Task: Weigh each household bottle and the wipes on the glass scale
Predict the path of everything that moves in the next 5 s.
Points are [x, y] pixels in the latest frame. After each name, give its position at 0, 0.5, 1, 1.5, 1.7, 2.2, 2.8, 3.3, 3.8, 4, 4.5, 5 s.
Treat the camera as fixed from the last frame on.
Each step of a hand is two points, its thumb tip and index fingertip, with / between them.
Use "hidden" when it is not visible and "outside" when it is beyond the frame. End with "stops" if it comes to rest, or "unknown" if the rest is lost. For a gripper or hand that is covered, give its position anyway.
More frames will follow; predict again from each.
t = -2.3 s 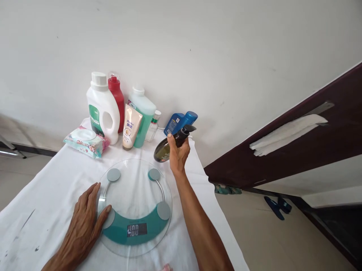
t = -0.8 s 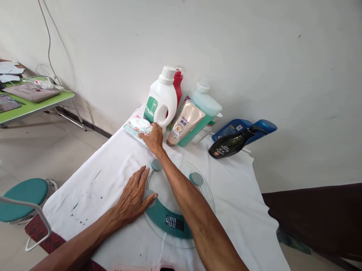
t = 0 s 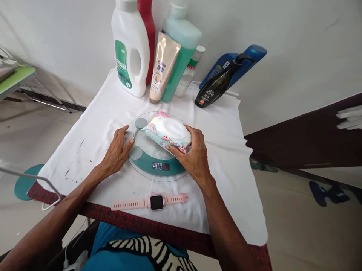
pack of wet wipes: [169, 132] [172, 132] [171, 132] [169, 132] [169, 132] [196, 118] [227, 103] [228, 100] stops
beige conditioner tube: [163, 66] [163, 66] [163, 66] [163, 66] [163, 66] [163, 66] [163, 66] [160, 67] [178, 84] [181, 95] [185, 95] [187, 95]
left hand: [133, 139]/[130, 127] [134, 131]/[132, 124] [131, 132]/[131, 123] [130, 134]/[132, 124] [130, 133]/[132, 124] [132, 131]/[131, 123] [131, 131]/[131, 123] stops
right hand: [166, 145]/[182, 127] [171, 146]/[190, 130] [171, 148]/[191, 130] [176, 144]/[194, 123] [164, 140]/[187, 114] [189, 123]/[209, 112] [226, 95]/[242, 98] [164, 65]/[172, 63] [175, 83]/[180, 87] [178, 100]/[183, 103] [183, 111]/[192, 102] [193, 118]/[199, 106]

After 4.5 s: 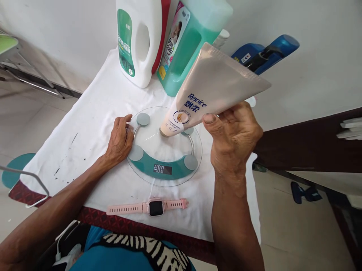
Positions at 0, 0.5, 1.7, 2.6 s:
beige conditioner tube: [206, 92] [206, 92] [246, 80] [247, 80]
right hand: [203, 115]/[215, 103] [212, 123]/[220, 108] [226, 85]/[233, 88] [188, 20]/[187, 44]

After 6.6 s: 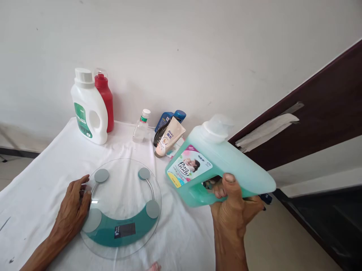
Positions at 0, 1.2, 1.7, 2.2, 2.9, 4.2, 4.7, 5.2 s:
large green detergent jug: [212, 167] [188, 155] stops
small clear bottle: [141, 126] [139, 127] [147, 128] [130, 177] [135, 172] [141, 124] [146, 123] [141, 118]
white detergent jug: [89, 108] [89, 108] [89, 108] [89, 108] [89, 108] [89, 108] [89, 108] [89, 116]
right hand: [221, 171]/[225, 193] [134, 125]/[147, 120] [139, 123]/[146, 121] [116, 181]/[127, 166] [162, 197]/[160, 196] [139, 115]/[146, 112] [144, 109]/[156, 107] [82, 111]/[98, 114]

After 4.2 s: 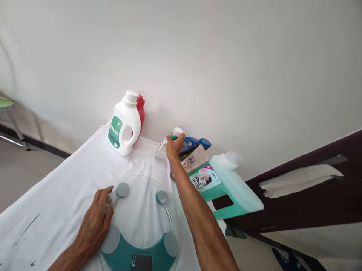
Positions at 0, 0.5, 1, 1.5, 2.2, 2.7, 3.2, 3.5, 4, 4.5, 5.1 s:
white detergent jug: [124, 126] [124, 126] [124, 128] [139, 129] [179, 187] [181, 180] [181, 180] [181, 180] [174, 188] [180, 146] [173, 151]
right hand: [168, 135]/[175, 134] [172, 130]/[183, 130] [124, 124]/[133, 128] [141, 127]/[151, 138] [179, 204]/[192, 231] [217, 238]/[196, 229] [218, 244]/[195, 233] [218, 237]/[198, 224] [182, 198]/[191, 215] [182, 141]/[187, 146] [177, 145]/[192, 148]

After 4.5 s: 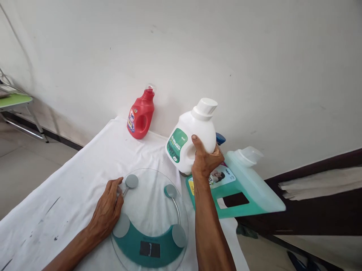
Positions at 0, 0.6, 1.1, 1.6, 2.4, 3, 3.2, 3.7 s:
white detergent jug: [191, 139] [183, 144] [187, 140] stops
red detergent bottle: [141, 114] [141, 114] [140, 116] [145, 128] [186, 197] [187, 192] [187, 192] [179, 190]
right hand: [194, 134]/[199, 139] [188, 139]/[204, 142] [140, 109]/[147, 117] [146, 118]/[154, 133] [190, 218]/[202, 239] [228, 247]/[203, 248] [226, 244]/[201, 249] [210, 228]/[199, 216]

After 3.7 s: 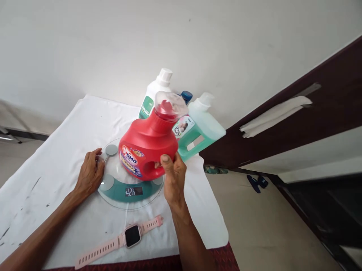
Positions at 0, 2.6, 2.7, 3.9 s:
white detergent jug: [154, 94] hidden hidden [146, 133]
red detergent bottle: [150, 145] [211, 165] stops

